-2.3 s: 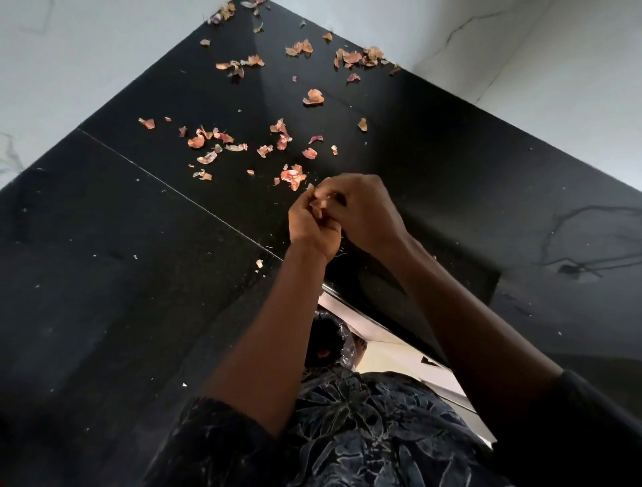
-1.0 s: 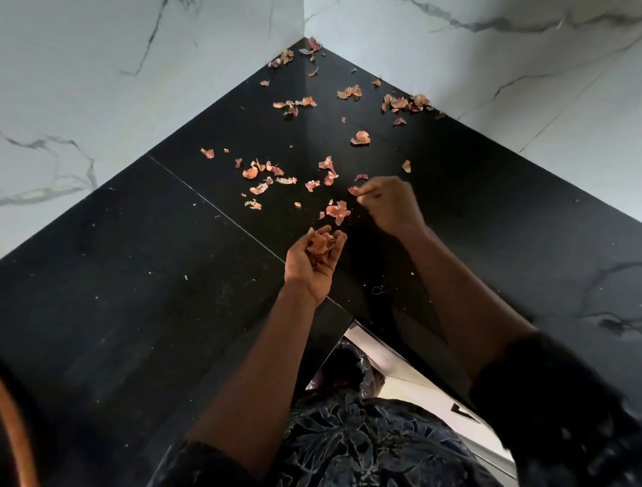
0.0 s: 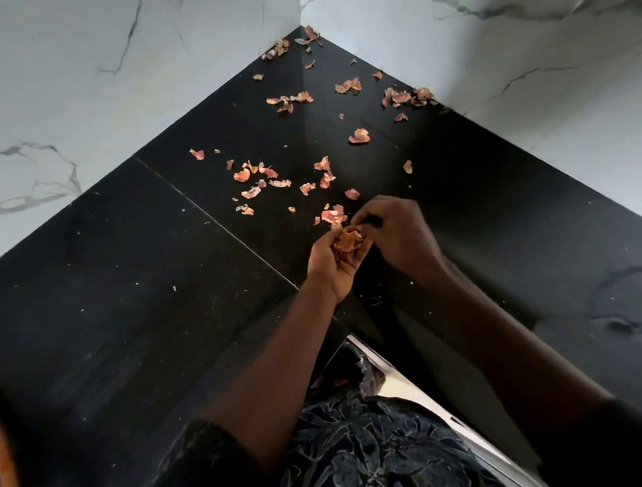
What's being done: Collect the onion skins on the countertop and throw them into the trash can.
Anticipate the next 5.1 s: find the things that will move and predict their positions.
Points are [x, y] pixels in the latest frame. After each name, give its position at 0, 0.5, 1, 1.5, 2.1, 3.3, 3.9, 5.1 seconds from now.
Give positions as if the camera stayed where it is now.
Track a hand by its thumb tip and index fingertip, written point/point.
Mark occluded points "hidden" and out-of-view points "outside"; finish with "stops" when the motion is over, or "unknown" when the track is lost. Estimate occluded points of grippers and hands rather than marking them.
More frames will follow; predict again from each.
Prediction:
bunch of pink onion skins: [347, 241] [355, 233] [345, 234] [331, 232] [307, 250] [281, 259] [281, 260] [223, 277]
left hand: [341, 232]/[356, 231] [351, 220]/[368, 219] [341, 222]/[356, 220] [324, 225]/[339, 220] [300, 237]/[320, 234] [271, 245]/[291, 241] [270, 246]/[289, 242] [214, 264]/[229, 257]
right hand: [361, 225]/[355, 220] [397, 172]/[393, 158] [402, 192]/[399, 198] [345, 196]/[342, 198] [364, 207]/[359, 206] [317, 216]/[320, 195] [307, 214]/[302, 212] [299, 306]/[291, 297]

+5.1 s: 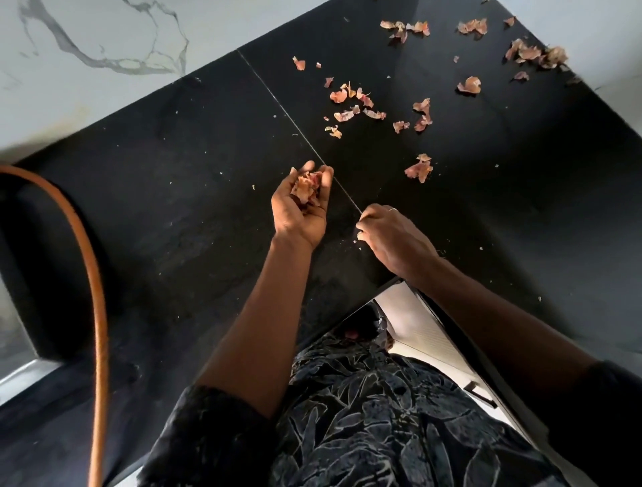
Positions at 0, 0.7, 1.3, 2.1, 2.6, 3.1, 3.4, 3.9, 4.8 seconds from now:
bunch of pink onion skins: [306, 187] [291, 208] [345, 204] [375, 195] [392, 195] [382, 197] [393, 196] stops
left hand: [300, 172]/[318, 168] [283, 194]/[300, 191] [342, 182]/[363, 177] [370, 176]/[389, 175] [387, 181]/[406, 181] [378, 182]/[398, 183] [389, 183]/[408, 184] stops
right hand: [365, 237]/[359, 226] [357, 193]/[354, 185] [345, 188]/[338, 184] [461, 187]/[457, 178] [436, 146]/[430, 138] [450, 169]/[441, 167] [456, 168]/[455, 159] [430, 172]/[424, 166] [420, 175]/[417, 165]

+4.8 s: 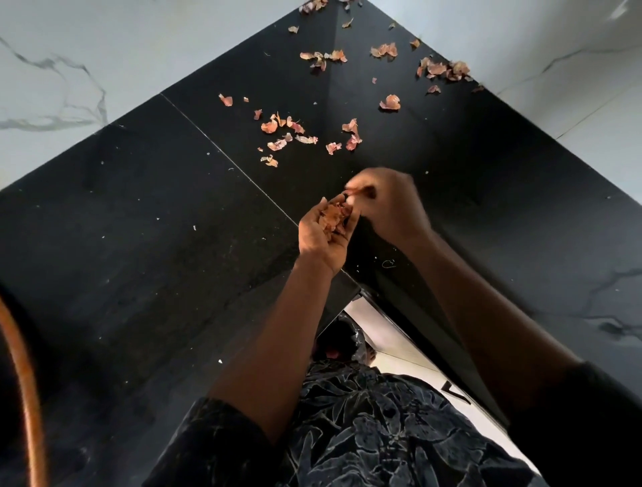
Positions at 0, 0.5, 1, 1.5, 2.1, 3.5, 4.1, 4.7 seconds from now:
bunch of pink onion skins: [333, 218] [305, 214] [312, 200] [316, 191] [301, 194] [311, 185] [303, 192] [281, 191]
left hand: [327, 207]/[345, 203] [298, 198]/[316, 197] [304, 184]/[322, 182] [308, 175]/[325, 171] [293, 179]/[310, 173] [304, 170]/[321, 167] [293, 179]/[312, 174] [273, 177]/[288, 169]
right hand: [353, 193]/[349, 185] [333, 155]/[327, 136] [345, 166]/[335, 162] [359, 132]/[358, 119] [351, 179]/[348, 170] [337, 127]/[330, 123] [346, 164]/[340, 159] [312, 126]/[309, 119]

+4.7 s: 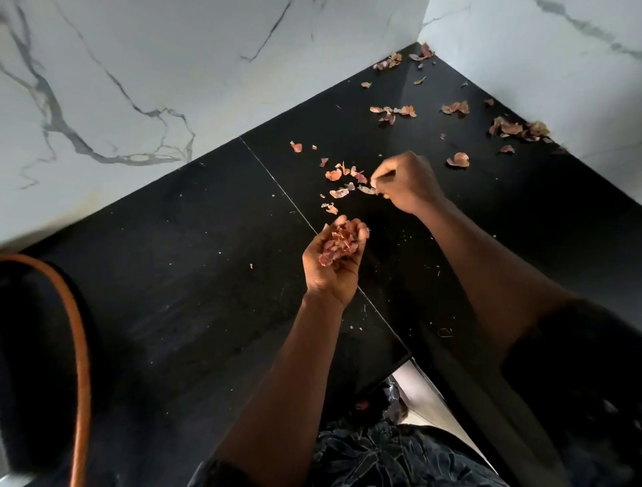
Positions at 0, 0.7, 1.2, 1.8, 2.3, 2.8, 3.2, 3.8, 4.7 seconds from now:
bunch of pink onion skins: [340, 243] [319, 254] [337, 264] [370, 263] [411, 414] [379, 442] [373, 406] hidden hidden
left hand: [334, 229]/[350, 222] [313, 237]/[332, 231] [343, 246]/[356, 246] [362, 251]/[380, 247] [396, 392]/[419, 382] [372, 421]/[379, 425] [362, 386]/[372, 401] [382, 473]/[374, 437] outside/[494, 386]
right hand: [378, 181]/[375, 173] [364, 248]/[358, 242] [344, 243]/[337, 241] [408, 250]/[391, 242] [431, 392]/[406, 369] [381, 428]/[374, 421] [384, 400]/[374, 401] [402, 461]/[401, 435] [560, 455]/[598, 388]

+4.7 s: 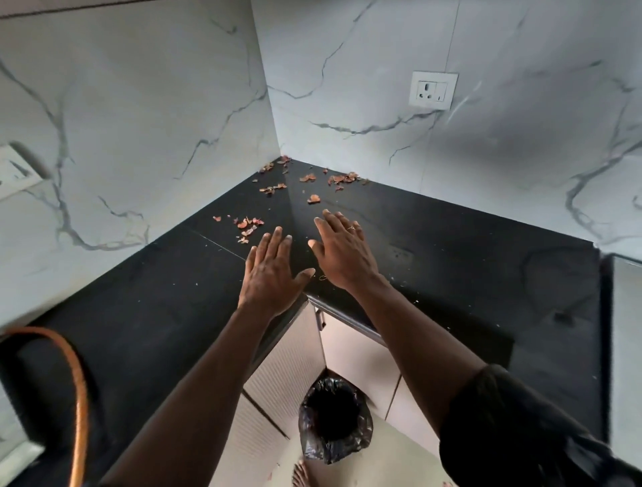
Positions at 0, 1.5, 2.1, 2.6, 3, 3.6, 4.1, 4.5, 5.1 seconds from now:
bunch of pink onion skins: [247, 226] [247, 226] [251, 255] [252, 261] [250, 264] [253, 253] stops
left hand: [312, 267]/[288, 232] [218, 251]/[235, 251] [233, 240]/[250, 237] [239, 247]/[250, 243] [234, 247]/[247, 243] [237, 239]/[247, 235] [240, 242]/[252, 238] stops
right hand: [312, 241]/[319, 217] [245, 239]/[241, 232] [244, 236]/[237, 236] [239, 238]/[237, 234] [245, 239]/[239, 242] [246, 233]/[240, 233] [264, 222]/[260, 221] [242, 230]/[240, 228] [259, 220]/[255, 219]

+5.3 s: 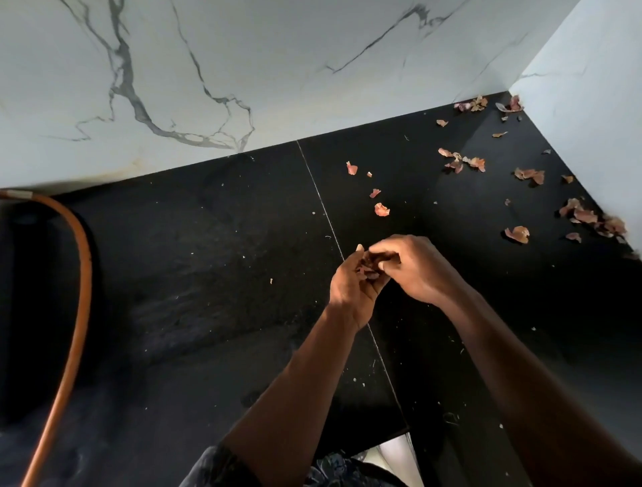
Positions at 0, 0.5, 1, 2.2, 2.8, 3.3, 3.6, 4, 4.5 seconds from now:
bunch of pink onion skins: [369, 267] [374, 268] [369, 257] [354, 249] [353, 259] [376, 283] [385, 286] [393, 291] [403, 292]
left hand: [363, 252]/[379, 255] [372, 258]/[382, 260] [363, 240]/[375, 242] [343, 234]/[359, 228] [345, 239]/[362, 242] [377, 267]/[389, 264] [383, 265]/[403, 264] [401, 268]/[416, 270] [419, 268]/[431, 278]
right hand: [383, 259]/[371, 243] [385, 223]/[377, 214] [383, 209]/[378, 203] [364, 203]/[354, 198] [392, 195]/[382, 196] [394, 262]/[386, 255] [407, 264]/[392, 257] [424, 273]/[422, 265] [525, 238]/[529, 224]

